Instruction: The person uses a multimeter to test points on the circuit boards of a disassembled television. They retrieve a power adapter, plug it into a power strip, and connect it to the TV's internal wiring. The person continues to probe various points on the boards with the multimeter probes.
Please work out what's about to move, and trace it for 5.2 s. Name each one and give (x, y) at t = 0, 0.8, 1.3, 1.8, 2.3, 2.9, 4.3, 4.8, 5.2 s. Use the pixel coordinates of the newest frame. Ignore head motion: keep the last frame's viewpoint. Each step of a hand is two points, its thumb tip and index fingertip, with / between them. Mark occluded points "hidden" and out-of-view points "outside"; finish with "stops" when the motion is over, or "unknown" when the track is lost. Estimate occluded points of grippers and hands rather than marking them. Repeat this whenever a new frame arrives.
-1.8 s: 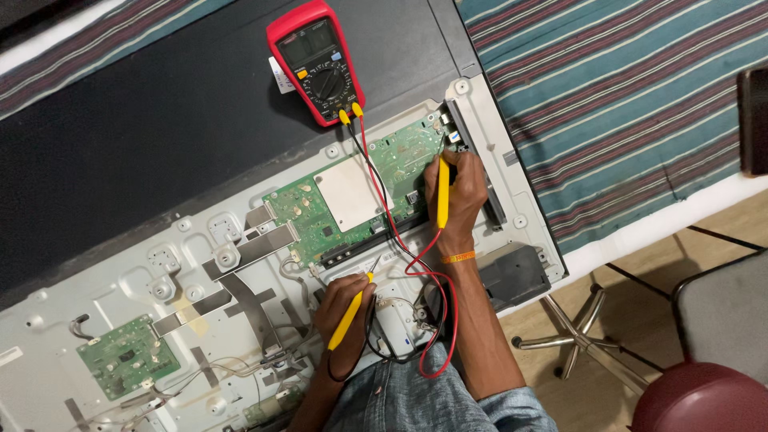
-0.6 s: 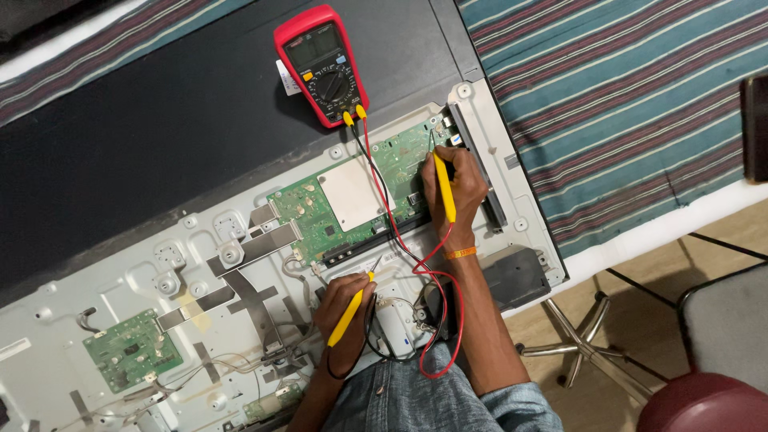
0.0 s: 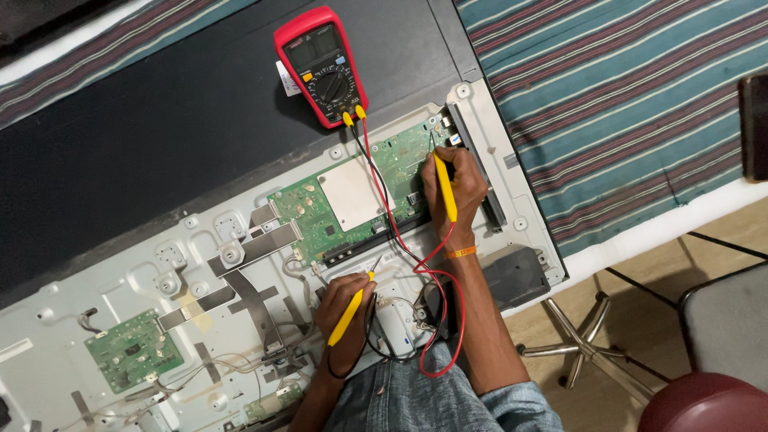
yellow probe with red lead: (445, 187) (492, 227) (465, 235) (405, 291) (393, 288) (364, 327) (477, 208) (457, 236) (451, 237)
yellow probe with black lead: (348, 314) (341, 317) (349, 324) (349, 332) (344, 343) (341, 354) (471, 214) (451, 241) (445, 253)
left hand: (373, 285)/(365, 279) (361, 292)/(355, 285) (368, 304)/(361, 296) (362, 315)/(347, 294) (353, 326)/(336, 305) (348, 346)/(328, 322) (296, 372)/(283, 358) (308, 365)/(301, 348) (318, 363)/(312, 348)
right hand: (429, 154)/(441, 155) (461, 192)/(469, 195) (429, 210)/(438, 200) (403, 273)/(382, 247) (401, 276)/(374, 252) (373, 304)/(360, 271) (460, 215)/(473, 181) (442, 238)/(452, 212) (447, 240)/(454, 218)

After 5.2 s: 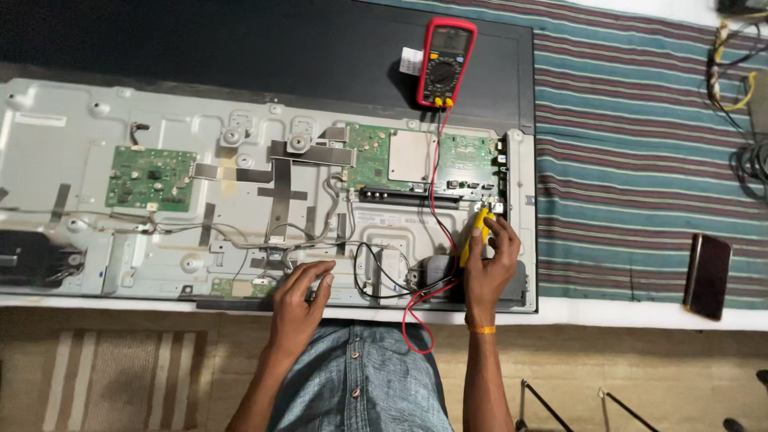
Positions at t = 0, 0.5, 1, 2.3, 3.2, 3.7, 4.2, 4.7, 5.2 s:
yellow probe with black lead: (472, 240) (472, 226) (481, 220) stops
left hand: (330, 278)/(331, 264) (312, 283)/(313, 270) (312, 279)/(308, 266) outside outside outside outside outside outside
right hand: (477, 231)/(486, 221) (460, 205)/(462, 194) (397, 224)/(395, 213) outside outside outside unknown

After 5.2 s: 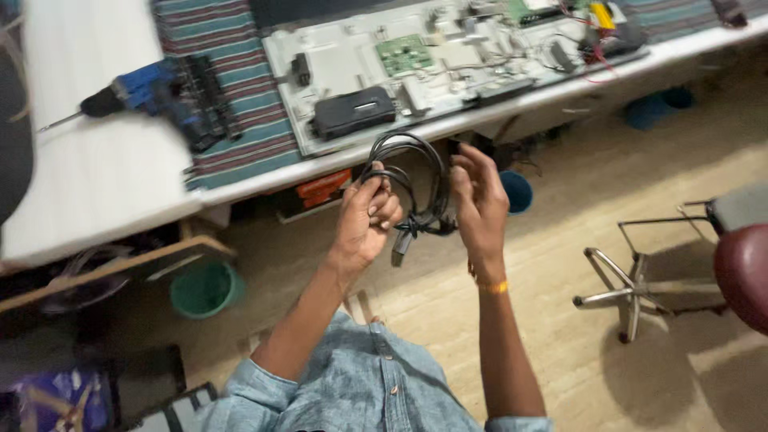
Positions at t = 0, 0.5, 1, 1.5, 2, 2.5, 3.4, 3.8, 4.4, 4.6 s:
black power adapter with cables: (404, 234) (508, 220) (588, 174) (628, 117) (646, 105) (667, 101) (628, 118) (634, 110) (619, 118) (616, 121)
left hand: (378, 175)/(382, 189) (573, 130)/(575, 142) (572, 110)/(572, 126) (639, 108)/(644, 84) (623, 105)/(645, 83) (636, 104)/(649, 84) (635, 105)/(640, 95) (619, 106)/(619, 102) (622, 102)/(626, 97) (614, 106)/(618, 99)
right hand: (459, 171)/(464, 150) (502, 216)/(510, 206) (643, 146)/(620, 137) (649, 114)/(631, 122) (698, 93)/(658, 100) (698, 91)/(695, 87) (650, 109)/(640, 105) (660, 102)/(667, 91) (673, 104)/(647, 106) (668, 112)/(677, 104)

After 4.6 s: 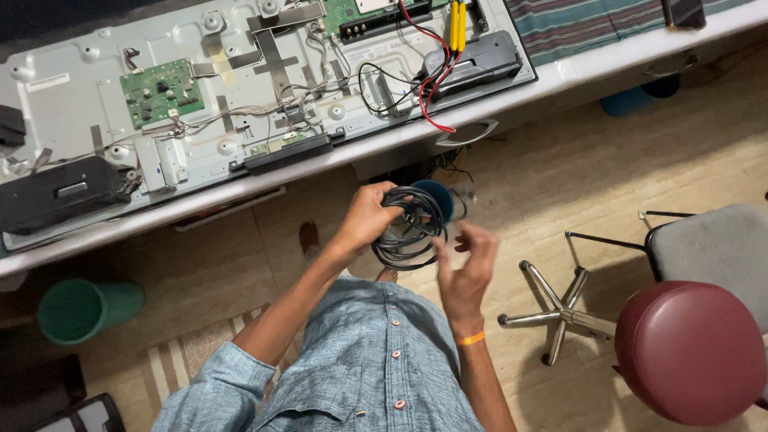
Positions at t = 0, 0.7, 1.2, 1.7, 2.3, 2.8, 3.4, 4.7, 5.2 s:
black power adapter with cables: (407, 227) (392, 220) (417, 208) (415, 239) (512, 230) (565, 231) (473, 274) (449, 153) (9, 233)
left hand: (405, 208)/(411, 198) (382, 200)/(380, 199) (403, 204)/(414, 189) (388, 193)/(399, 171) (310, 252)/(303, 233) (352, 273)/(365, 255) (451, 268)/(469, 275) (510, 183)/(494, 126) outside/(12, 121)
right hand: (437, 238)/(455, 223) (548, 266)/(515, 281) (441, 249)/(450, 232) (435, 221)/(434, 220) (695, 175)/(694, 168) outside outside (445, 295)/(447, 298) (517, 302)/(520, 303)

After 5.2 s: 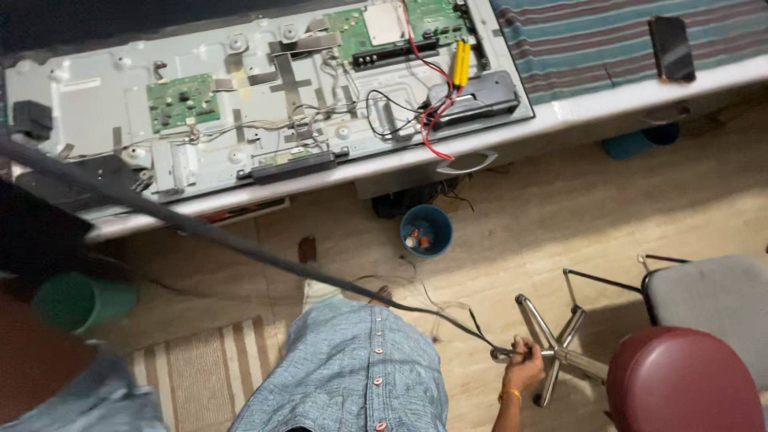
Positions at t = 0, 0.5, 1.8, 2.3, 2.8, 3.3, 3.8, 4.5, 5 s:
black power adapter with cables: (30, 228) hidden (515, 261) (511, 146) (552, 6) outside outside outside outside
left hand: outside/(39, 131) outside/(15, 137) (559, 262)/(545, 259) (655, 86)/(622, 102) outside outside outside outside outside
right hand: (519, 328)/(521, 329) (521, 329)/(525, 334) (521, 313)/(528, 312) (591, 276)/(599, 277) (725, 182)/(724, 174) outside outside outside outside

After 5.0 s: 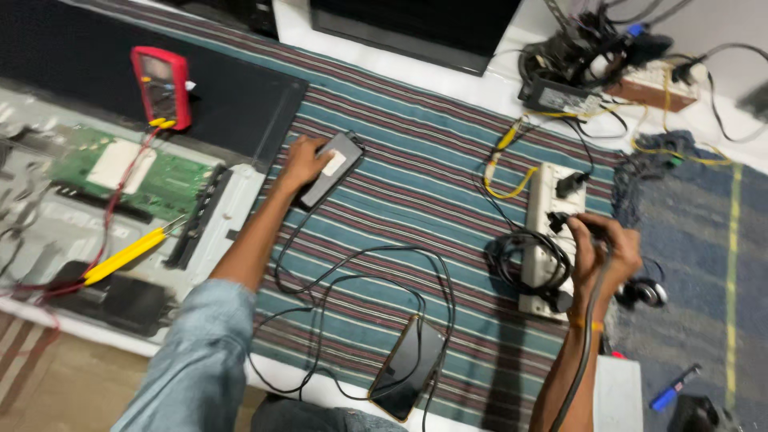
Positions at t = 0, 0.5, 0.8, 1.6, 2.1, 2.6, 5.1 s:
black power adapter with cables: (329, 170) (332, 170) (333, 169) (317, 176) (292, 171) (253, 187) outside
left hand: (333, 152)/(328, 139) (253, 254)/(253, 251) (234, 319)/(231, 320) (266, 340)/(252, 334) (140, 360)/(142, 358) (128, 395)/(131, 387) outside
right hand: (573, 219)/(581, 217) (589, 229)/(592, 229) (572, 227)/(575, 223) (427, 283)/(426, 273) (422, 325)/(431, 326) (315, 389)/(320, 374) unknown

